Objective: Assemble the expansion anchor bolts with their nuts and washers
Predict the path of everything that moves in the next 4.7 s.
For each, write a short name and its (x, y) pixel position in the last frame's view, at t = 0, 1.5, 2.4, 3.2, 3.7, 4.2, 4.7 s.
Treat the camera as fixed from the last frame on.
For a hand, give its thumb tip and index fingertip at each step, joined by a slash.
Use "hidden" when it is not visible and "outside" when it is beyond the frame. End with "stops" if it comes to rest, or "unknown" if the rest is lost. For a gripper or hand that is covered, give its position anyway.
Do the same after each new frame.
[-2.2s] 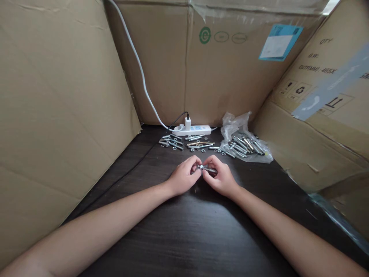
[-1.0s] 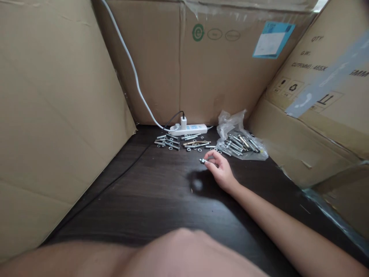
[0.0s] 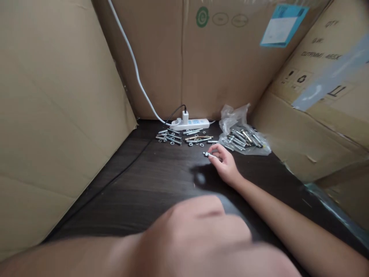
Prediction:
silver threaded anchor bolt: hidden hidden (188, 152) (206, 157) (201, 156) (198, 159) (200, 155)
silver expansion sleeve: hidden hidden (176, 149) (191, 154) (190, 155) (192, 159) (196, 154)
flat metal washer: hidden hidden (180, 152) (195, 162) stops
left hand: outside/(250, 267) (158, 143)/(164, 138) (172, 151)/(175, 150) (190, 157)/(193, 157) (192, 159)/(193, 157) (194, 162)/(196, 160) (191, 157)/(192, 157)
right hand: (209, 157)/(210, 155) (186, 145)/(185, 145) (190, 154)/(192, 155) (213, 160)/(212, 161) (208, 159)/(207, 160) (198, 161)/(194, 161) (203, 157)/(200, 160)

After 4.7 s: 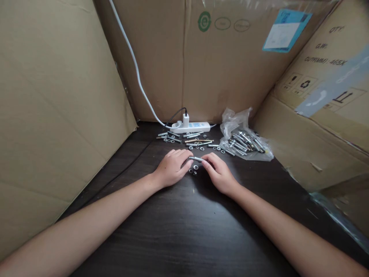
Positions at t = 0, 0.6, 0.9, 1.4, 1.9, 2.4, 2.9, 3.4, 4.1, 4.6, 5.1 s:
silver threaded anchor bolt: (201, 160) (202, 164) (204, 162) (203, 162) (202, 163) (202, 165) stops
left hand: (192, 162)/(193, 162) (194, 167)/(195, 165) (191, 168)/(198, 167) (189, 167)/(194, 168) (193, 164)/(195, 166) (194, 165)/(194, 166) (194, 167)/(195, 166) (196, 170)/(197, 167) (191, 172)/(192, 172) (194, 165)/(191, 168) (192, 166)/(194, 168)
right hand: (203, 162)/(201, 165) (200, 166)/(204, 173) (204, 162)/(206, 171) (204, 162)/(206, 172) (202, 163)/(206, 173) (201, 165)/(203, 174) (202, 164)/(203, 174) (200, 167)/(198, 171) stops

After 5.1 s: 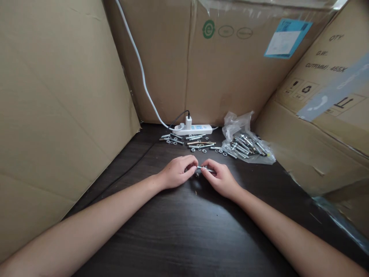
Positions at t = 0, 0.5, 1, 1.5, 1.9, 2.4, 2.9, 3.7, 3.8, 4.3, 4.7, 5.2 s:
silver hex nut: (198, 175) (198, 175) (198, 175) (197, 166) (200, 168) stops
left hand: (195, 168)/(197, 170) (198, 174)/(200, 171) (202, 181)/(193, 174) (199, 171)/(197, 167) (199, 173)/(200, 169) (199, 175)/(202, 170) (200, 169)/(197, 172) (200, 171)/(199, 171) (199, 173)/(201, 169) (199, 171)/(198, 172) (196, 168)/(198, 167) (198, 174)/(201, 167)

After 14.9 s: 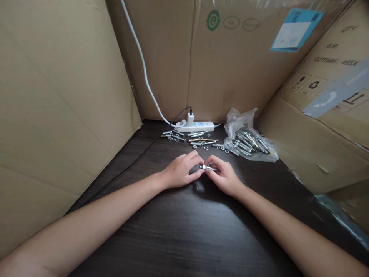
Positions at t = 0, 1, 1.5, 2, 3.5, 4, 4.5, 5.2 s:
silver threaded anchor bolt: (210, 168) (270, 136) (266, 141) hidden hidden hidden hidden hidden
silver hex nut: (204, 166) (266, 133) hidden hidden hidden hidden hidden hidden
left hand: (203, 172)/(204, 168) (196, 162)/(197, 163) (195, 163)/(198, 163) (182, 153)/(184, 154) (184, 156)/(187, 154) stops
right hand: (205, 171)/(207, 170) (266, 137)/(268, 139) (262, 142)/(263, 142) (236, 141)/(233, 141) (216, 147)/(216, 144) (211, 152)/(210, 151) (237, 153)/(234, 153) (228, 156)/(227, 157)

